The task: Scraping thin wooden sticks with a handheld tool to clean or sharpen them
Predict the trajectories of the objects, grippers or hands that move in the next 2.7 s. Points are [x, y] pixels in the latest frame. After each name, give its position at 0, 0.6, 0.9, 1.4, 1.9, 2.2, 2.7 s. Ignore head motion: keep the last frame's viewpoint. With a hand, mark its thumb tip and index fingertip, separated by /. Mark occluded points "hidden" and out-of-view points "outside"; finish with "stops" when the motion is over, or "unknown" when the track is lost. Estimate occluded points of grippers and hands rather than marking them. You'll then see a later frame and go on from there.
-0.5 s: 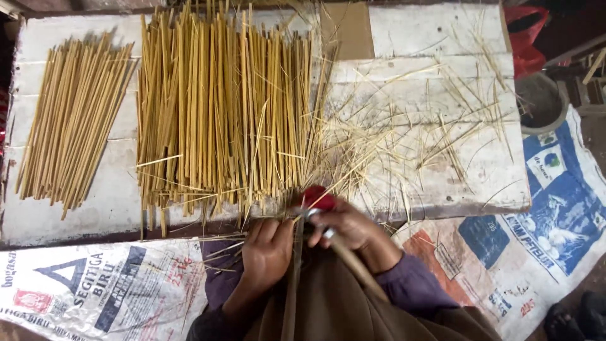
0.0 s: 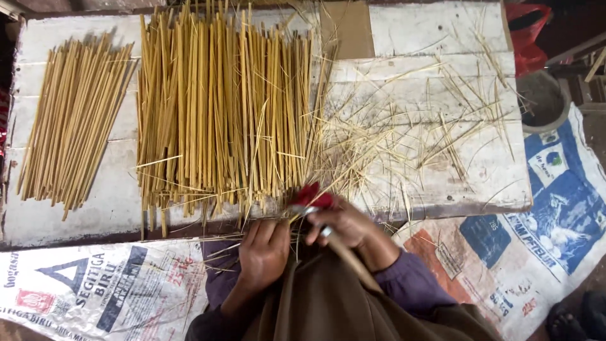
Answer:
knife with wooden handle: [339, 246] [356, 233] [358, 234] [393, 226] [393, 236] [401, 232] [347, 251]
thin wooden stick: [297, 217] [308, 212] [311, 216] [303, 200] [258, 206] [343, 183] [349, 188]
left hand: [285, 223]/[284, 224] [295, 232]/[295, 226] [298, 235]/[298, 233] [295, 226]/[300, 221] [274, 199]/[277, 191] [264, 228]/[226, 186] [308, 230]/[309, 224]
right hand: [309, 218]/[295, 210] [331, 199]/[322, 190] [335, 201]/[326, 178] [379, 184]/[369, 151] [400, 169]/[359, 173] [385, 183]/[371, 180] [324, 225]/[320, 231]

